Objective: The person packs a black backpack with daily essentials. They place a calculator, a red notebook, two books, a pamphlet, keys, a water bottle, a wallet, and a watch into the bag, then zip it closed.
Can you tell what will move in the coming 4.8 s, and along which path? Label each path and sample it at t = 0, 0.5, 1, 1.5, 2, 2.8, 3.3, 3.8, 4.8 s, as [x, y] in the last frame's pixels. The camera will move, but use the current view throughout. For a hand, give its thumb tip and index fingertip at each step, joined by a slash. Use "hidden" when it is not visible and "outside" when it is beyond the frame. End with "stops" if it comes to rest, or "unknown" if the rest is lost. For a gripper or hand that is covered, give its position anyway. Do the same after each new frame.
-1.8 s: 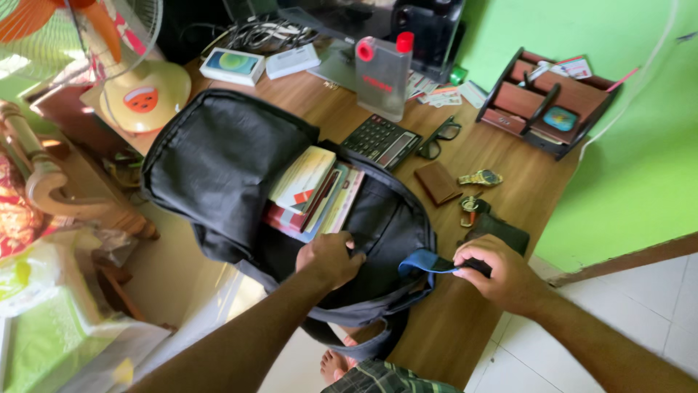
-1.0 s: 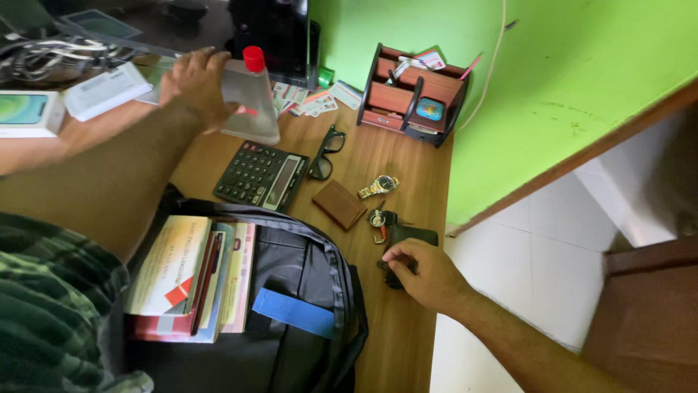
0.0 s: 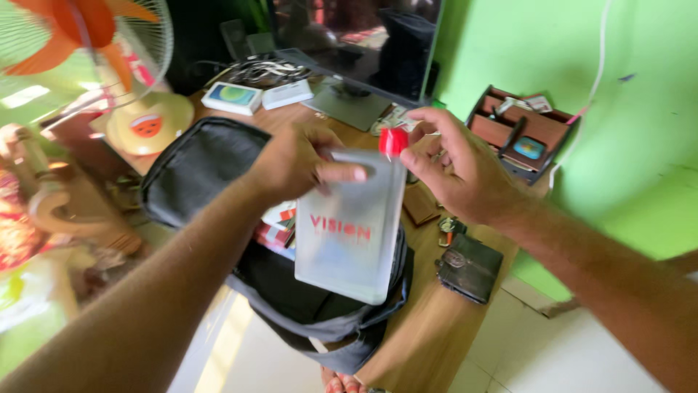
flat clear water bottle with red cap: [347, 224] outside outside outside outside outside outside outside [368, 306]
left hand: [361, 176]/[344, 162] [283, 270]/[293, 241] outside/[218, 325] outside/[229, 337] outside/[223, 343] outside/[249, 306] outside/[227, 303] outside/[247, 309] [337, 305]/[296, 243]
right hand: [410, 160]/[412, 128] [312, 309]/[363, 293] [274, 364]/[320, 369] outside outside [302, 392]/[338, 378] [299, 331]/[333, 342] outside/[320, 377] [417, 297]/[412, 279]

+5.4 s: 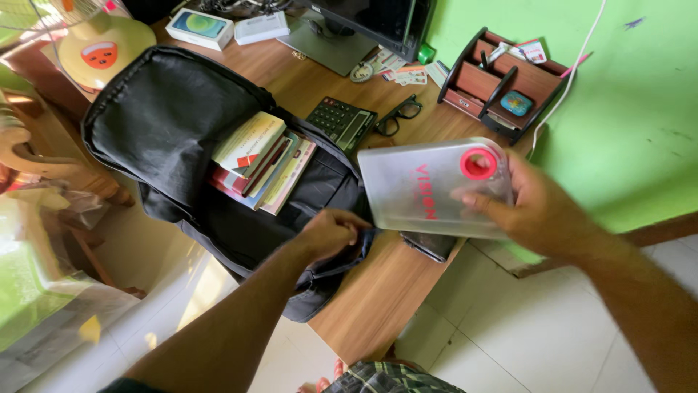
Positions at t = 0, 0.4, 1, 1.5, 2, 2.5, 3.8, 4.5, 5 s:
black backpack: [234, 180] [233, 183] [234, 181] [224, 178] [239, 183] [237, 182] [230, 172] [223, 174] [225, 170]
flat clear water bottle with red cap: [434, 191] [410, 142] [380, 221] [344, 232] [310, 195] [305, 200] hidden hidden hidden
left hand: [358, 235]/[366, 227] [344, 228]/[324, 217] [314, 233]/[297, 200] [287, 198]/[279, 194] [286, 176]/[279, 167] [273, 161]/[268, 154] [276, 194]/[282, 183] [287, 258]/[283, 221] [275, 255]/[263, 225]
right hand: [468, 201]/[465, 166] [453, 146]/[444, 129] [406, 208]/[403, 208] [374, 227]/[371, 221] [312, 176]/[308, 175] [307, 186]/[300, 184] [324, 249]/[320, 248] [316, 254]/[310, 244] [294, 212]/[289, 205]

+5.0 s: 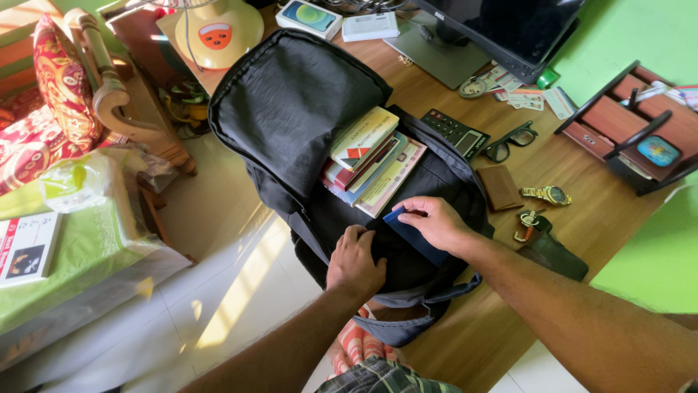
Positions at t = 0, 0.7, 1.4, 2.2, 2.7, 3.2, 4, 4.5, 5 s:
black calculator: [455, 134] [455, 134] [455, 134] [455, 134] [485, 102] [437, 230] [422, 294] [441, 287] [492, 223]
left hand: [384, 261]/[373, 229] [405, 275]/[398, 267] [401, 265]/[363, 214] [377, 222]/[365, 225] [380, 227]/[368, 230] [417, 215]/[413, 219] [396, 291]/[390, 291] [407, 278]/[406, 290] [378, 268]/[359, 260]
right hand: [399, 219]/[394, 211] [395, 226]/[404, 222] [444, 243]/[450, 239] [448, 164]/[446, 176] [504, 125]/[506, 123] [490, 239]/[476, 236] [477, 285]/[451, 282] [470, 277]/[455, 266] [516, 221]/[505, 216]

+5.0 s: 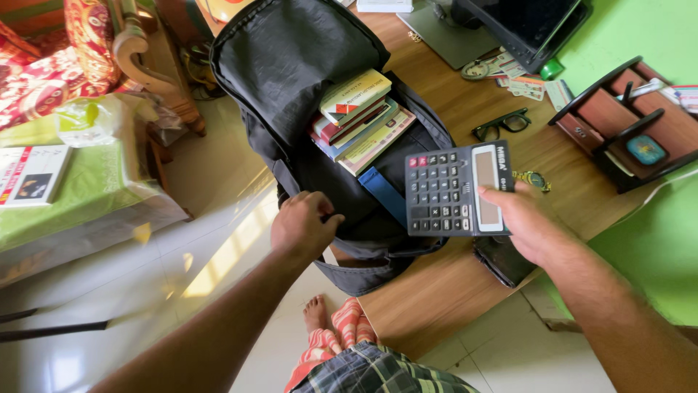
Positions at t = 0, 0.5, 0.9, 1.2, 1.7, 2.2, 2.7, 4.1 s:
black backpack: [333, 136] [324, 130] [329, 128] [323, 127] [318, 130] [325, 126] [326, 121] [330, 140]
black calculator: [459, 190] [470, 217] [473, 221] [484, 204] [419, 182] [424, 181] [348, 152] [381, 117]
left hand: [342, 219]/[326, 211] [373, 177]/[344, 177] [382, 183]/[376, 184] [401, 214]/[395, 211] [372, 175]/[364, 165] [350, 166]/[327, 154] [266, 66]/[264, 63] [237, 51]/[205, 67]
right hand: [482, 191]/[474, 188] [496, 218]/[485, 212] [499, 223]/[489, 219] [512, 206]/[499, 198] [446, 183]/[435, 178] [447, 179]/[435, 177] [362, 155]/[371, 145] [403, 120]/[401, 118]

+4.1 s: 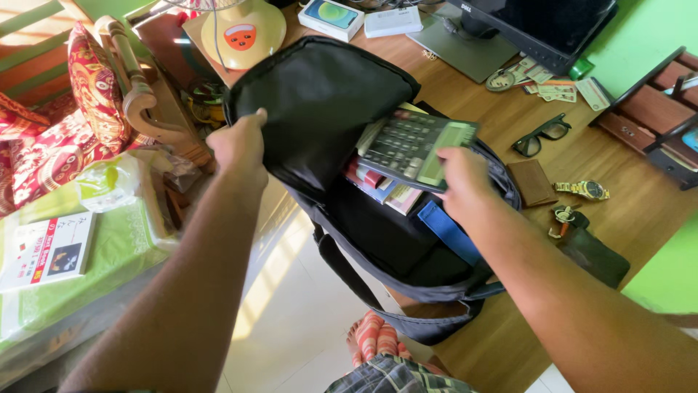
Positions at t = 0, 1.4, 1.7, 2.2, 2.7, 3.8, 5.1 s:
black backpack: [365, 180] [376, 167] [391, 174] [401, 182] [399, 175] [386, 175] [370, 173]
black calculator: [417, 150] [486, 253] [489, 245] [438, 200] hidden hidden hidden
left hand: [263, 109]/[230, 128] [404, 216]/[401, 209] [395, 166]/[388, 161] [400, 173]/[395, 170] [404, 175]/[400, 174] [421, 228]/[424, 207] [412, 233]/[415, 250]
right hand: [441, 150]/[437, 147] [512, 254]/[510, 245] [515, 250]/[507, 240] [446, 201]/[443, 196] [387, 210]/[368, 215] [437, 235]/[441, 230] [405, 205]/[434, 194]

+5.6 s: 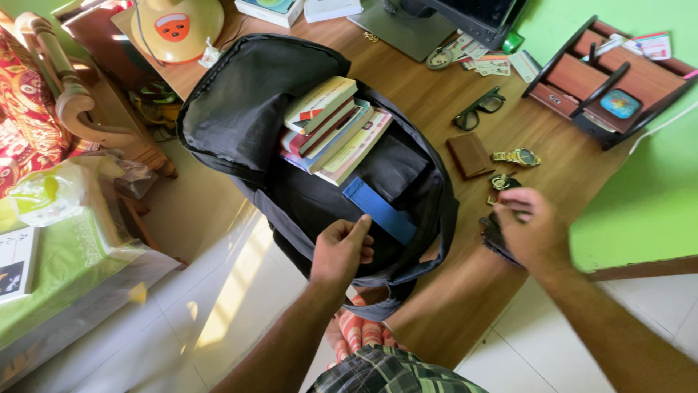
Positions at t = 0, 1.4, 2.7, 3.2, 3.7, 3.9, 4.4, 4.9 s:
black backpack: [322, 164] [327, 169] [327, 169] [327, 169] [327, 169] [327, 169] [311, 151] [284, 142]
large dark leather wallet: [499, 240] [516, 254] [369, 256] [363, 255] [425, 232] [418, 220] [313, 194] [284, 173]
left hand: [366, 217]/[367, 237] [496, 230]/[515, 246] [349, 254]/[358, 252] [344, 253]/[354, 255] [298, 204]/[297, 212] [243, 172]/[216, 190] [205, 92]/[207, 84] [179, 78]/[195, 65]
right hand: [496, 207]/[505, 195] [527, 217]/[515, 213] [373, 251]/[403, 219] [359, 262]/[357, 248] [426, 238]/[419, 231] [424, 224]/[415, 211] [321, 192]/[317, 188] [275, 173]/[285, 168]

